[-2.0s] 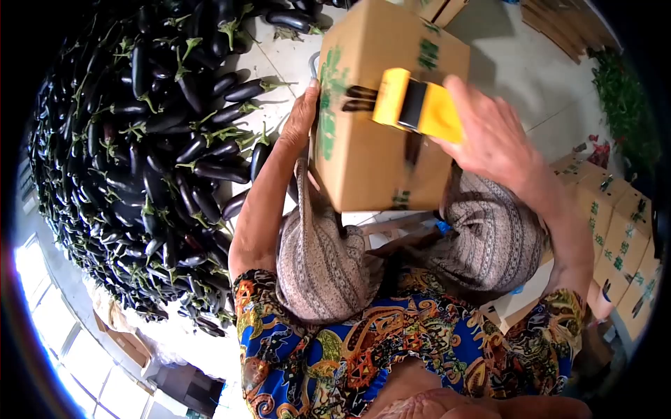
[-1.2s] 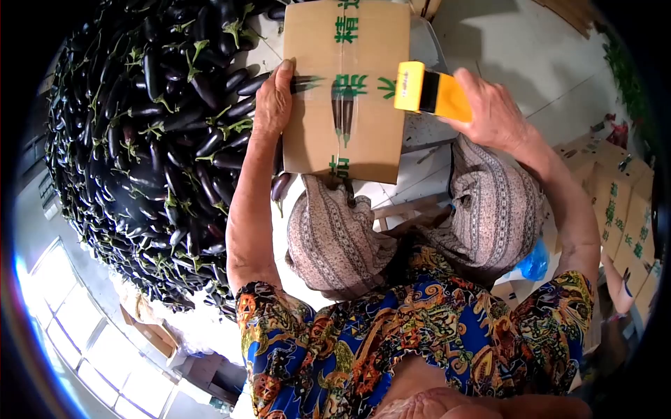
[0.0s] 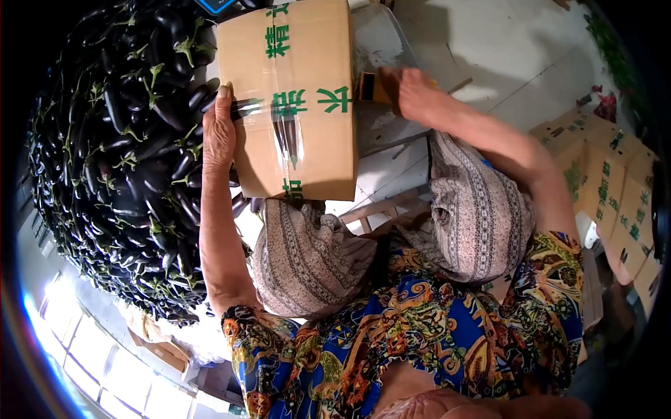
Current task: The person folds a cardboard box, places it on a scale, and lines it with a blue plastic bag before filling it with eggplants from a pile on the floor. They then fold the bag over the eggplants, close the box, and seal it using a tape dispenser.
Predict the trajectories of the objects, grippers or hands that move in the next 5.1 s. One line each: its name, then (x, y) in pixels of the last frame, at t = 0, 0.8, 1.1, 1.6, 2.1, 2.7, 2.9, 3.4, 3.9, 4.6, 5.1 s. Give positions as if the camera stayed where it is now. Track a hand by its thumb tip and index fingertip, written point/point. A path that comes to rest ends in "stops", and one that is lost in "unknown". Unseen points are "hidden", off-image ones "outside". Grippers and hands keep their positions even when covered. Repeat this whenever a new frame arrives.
cardboard box with green print: (290, 103) (402, 90) (401, 91) (364, 116) (373, 116) (376, 118) (372, 112) (365, 77) (367, 91) (359, 99) (359, 99)
yellow tape dispenser: (377, 88) (507, 33) (474, 48) (392, 60) (386, 34) (342, 43) (347, 37) (505, 82) (472, 96) (361, 91) (329, 94)
left hand: (222, 86)/(238, 95) (411, 129)/(413, 63) (310, 89)/(294, 75) (287, 134)/(309, 140) (282, 153)/(307, 157) (287, 152)/(314, 157) (287, 141)/(307, 144) (230, 61)/(239, 58) (265, 46)/(256, 32) (295, 78)/(318, 90) (194, 112)/(203, 121)
right hand: (408, 102)/(403, 89) (517, 25)/(496, 15) (469, 40)/(456, 37) (383, 59)/(387, 45) (379, 28)/(373, 16) (321, 39)/(330, 33) (333, 32)/(339, 28) (521, 79)/(499, 62) (467, 114)/(467, 78) (370, 131)/(381, 68) (355, 133)/(351, 73)

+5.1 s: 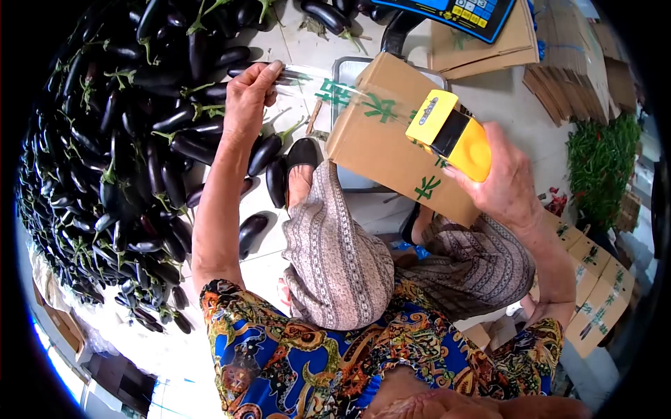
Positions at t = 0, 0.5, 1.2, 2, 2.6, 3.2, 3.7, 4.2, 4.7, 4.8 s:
cardboard box with green print: (404, 141) (404, 141) (402, 136) (422, 155) (430, 145) (447, 151) (455, 153) (463, 155) (461, 162) (470, 165)
yellow tape dispenser: (451, 136) (435, 134) (449, 137) (428, 130) (494, 187) (477, 188) (465, 181) (481, 139) (522, 160) (522, 160)
left hand: (276, 63)/(277, 79) (328, 89)/(329, 99) (354, 87)/(353, 78) (414, 75)/(393, 37) (386, 62)/(371, 34) (387, 60)/(375, 35) (392, 60)/(375, 34) (398, 56)/(376, 36) (449, 121)/(459, 85) (432, 109)/(441, 72)
right hand: (452, 173)/(479, 135) (436, 162)/(459, 131) (445, 164)/(459, 127) (436, 154)/(461, 126) (495, 203)/(515, 187) (475, 198)/(490, 186) (470, 194)/(477, 184) (474, 149)/(488, 138) (453, 155)/(482, 119) (467, 153)/(497, 125)

